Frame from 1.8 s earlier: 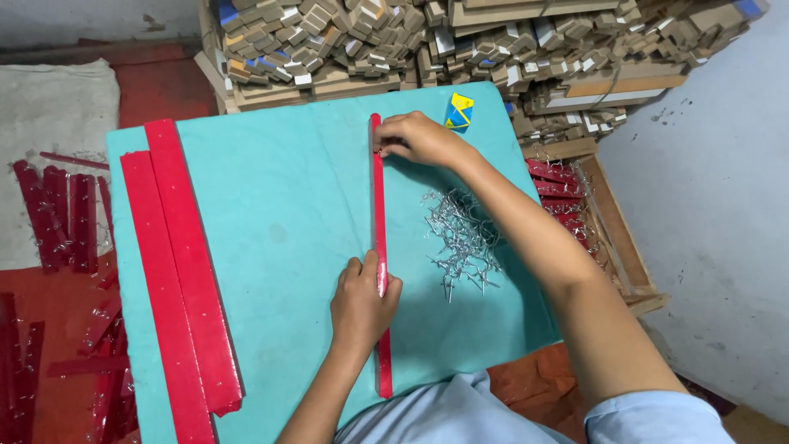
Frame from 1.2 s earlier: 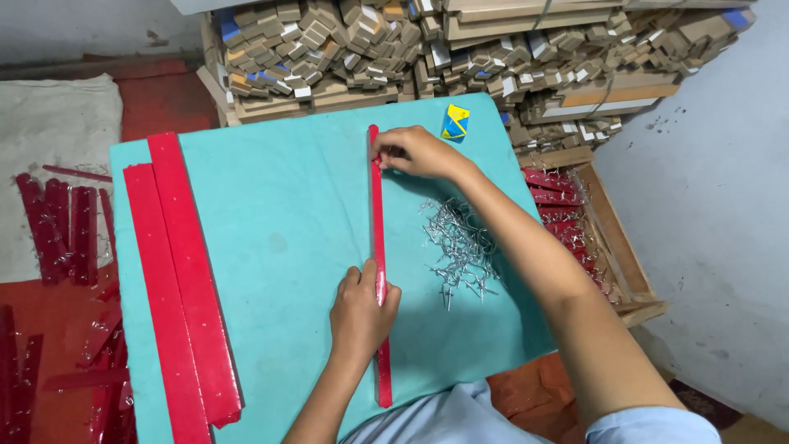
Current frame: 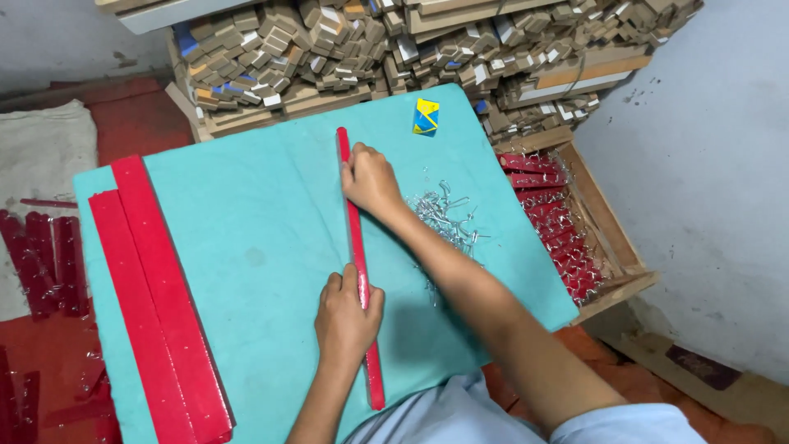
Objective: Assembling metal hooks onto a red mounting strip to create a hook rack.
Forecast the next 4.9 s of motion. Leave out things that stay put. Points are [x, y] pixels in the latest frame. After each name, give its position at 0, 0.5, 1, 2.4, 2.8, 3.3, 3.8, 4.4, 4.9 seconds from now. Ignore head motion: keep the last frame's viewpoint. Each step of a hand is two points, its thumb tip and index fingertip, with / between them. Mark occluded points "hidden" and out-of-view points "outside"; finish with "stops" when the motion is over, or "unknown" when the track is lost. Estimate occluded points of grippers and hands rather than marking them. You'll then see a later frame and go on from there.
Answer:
red mounting strip: [360, 265] [351, 266] [323, 246] [322, 241] stops
small metal screw eye: [343, 163] [336, 166] [291, 155] [288, 152] stops
left hand: [370, 288]/[354, 268] [357, 289]/[345, 275] [341, 269]/[323, 267] [372, 349]/[330, 297] [363, 351]/[329, 297] [369, 358]/[328, 298] [372, 351]/[327, 298] stops
right hand: [345, 165]/[354, 168] [367, 169]/[375, 168] [428, 171]/[430, 169] [349, 312]/[357, 313] [348, 313]/[362, 319] [341, 318]/[343, 315] [341, 328]/[353, 319] [340, 316]/[362, 320] [346, 317]/[338, 316]

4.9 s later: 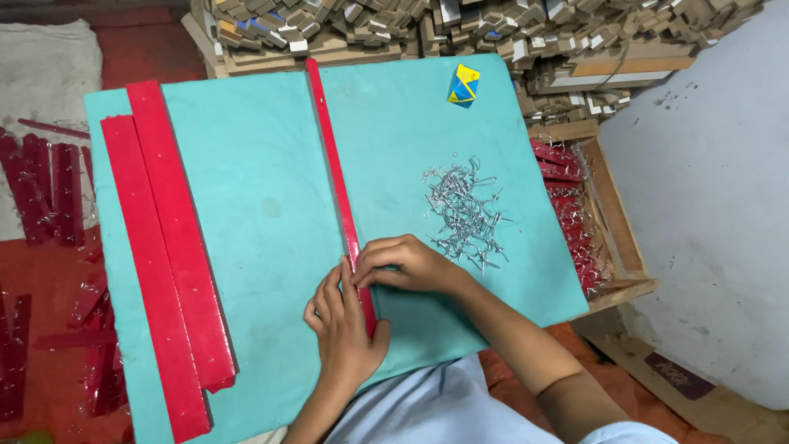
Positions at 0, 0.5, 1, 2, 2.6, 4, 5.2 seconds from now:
left hand: [382, 324]/[344, 262] [383, 323]/[345, 262] [383, 327]/[342, 263] [387, 330]/[344, 266] [385, 329]/[342, 267] [389, 308]/[341, 269] [398, 308]/[341, 261]
right hand: [362, 283]/[354, 281] [356, 277]/[368, 285] [365, 283]/[356, 283] [355, 285]/[367, 283] [360, 287]/[351, 285] [351, 287]/[375, 290] [354, 282]/[364, 282]

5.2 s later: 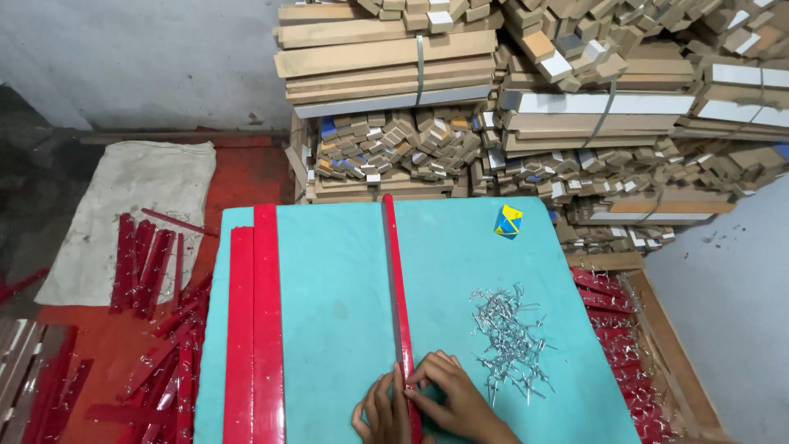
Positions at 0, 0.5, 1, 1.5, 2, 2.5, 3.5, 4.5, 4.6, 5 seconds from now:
red mounting strip: [401, 311] [402, 314] [404, 313] [403, 315] [403, 313] [404, 311] [385, 307] [382, 313] [387, 310] [390, 313]
small metal screw eye: [392, 228] [393, 230] [396, 226] [393, 230] [394, 229] [394, 230] [380, 227] [366, 237] stops
small metal screw eye: [408, 387] [408, 392] [409, 386] [408, 388] hidden hidden hidden hidden hidden [364, 390]
silver metal hook: hidden hidden hidden hidden hidden hidden hidden [526, 314] [507, 324] [438, 380]
left hand: [444, 422]/[394, 366] [407, 384]/[397, 367] [442, 423]/[397, 365] [420, 420]/[395, 368] [426, 431]/[395, 368] [430, 442]/[398, 370] [385, 435]/[376, 386] [389, 418]/[365, 374] [404, 411]/[384, 366] [427, 401]/[432, 401]
right hand: [406, 388]/[415, 390] [412, 396]/[404, 393] [410, 391]/[406, 387] [407, 388]/[422, 397] [407, 393]/[416, 399] [410, 392]/[415, 385] [490, 327]/[495, 326] [524, 323]/[527, 310] [509, 333]/[511, 321] [442, 381]/[440, 366]

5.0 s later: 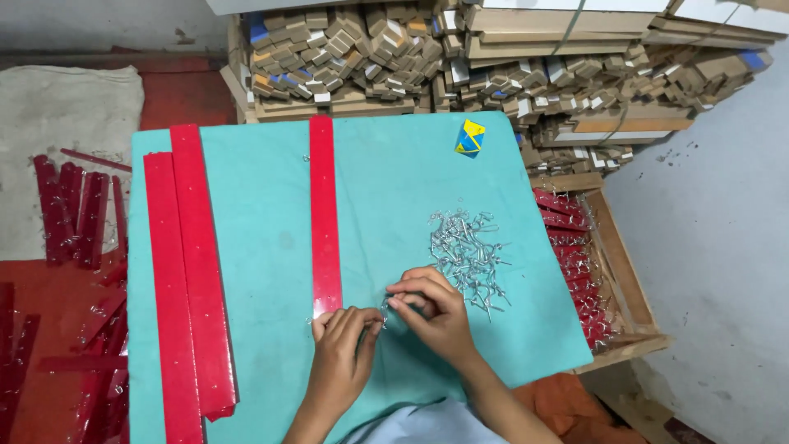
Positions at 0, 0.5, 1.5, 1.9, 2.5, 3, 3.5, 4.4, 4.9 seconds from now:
silver metal hook: [388, 303] [366, 314] [368, 343] [375, 345] [353, 360] [365, 351] [370, 365] stops
left hand: [377, 325]/[383, 324] [359, 327]/[367, 320] [378, 374]/[334, 301] [378, 373]/[340, 303] [368, 373]/[338, 304] [375, 376]/[342, 301] [375, 380]/[341, 309] [356, 305]/[361, 304] [356, 335]/[343, 281]
right hand: [392, 303]/[390, 289] [367, 320]/[360, 304] [369, 347]/[373, 348] [375, 350]/[379, 353] [364, 369]/[367, 366] [359, 364]/[373, 356] [432, 276]/[430, 277] [383, 286]/[370, 292] [369, 299]/[368, 297]

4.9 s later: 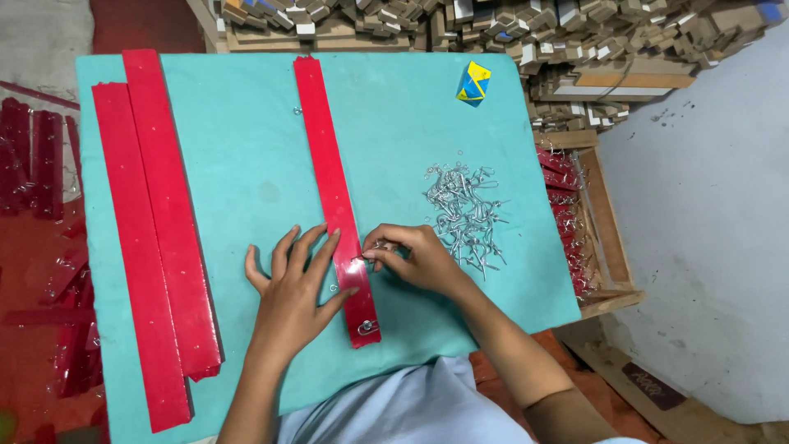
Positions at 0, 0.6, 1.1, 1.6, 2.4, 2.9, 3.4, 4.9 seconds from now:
silver metal hook: [374, 252] [372, 248] [348, 260] stops
silver metal hook: hidden hidden hidden hidden [447, 204] [363, 234] [351, 217] [334, 195]
left hand: [350, 293]/[336, 236] [355, 296]/[337, 233] [356, 295]/[336, 232] [361, 297]/[342, 229] [355, 310]/[340, 251] [369, 249]/[364, 235] [350, 230]/[352, 212] [350, 245]/[330, 198]
right hand: [365, 255]/[364, 253] [368, 254]/[361, 252] [355, 267]/[344, 260] [388, 252]/[381, 228] [456, 209]/[448, 204] [369, 239]/[364, 222] [356, 217]/[350, 201] [380, 201]/[381, 181]

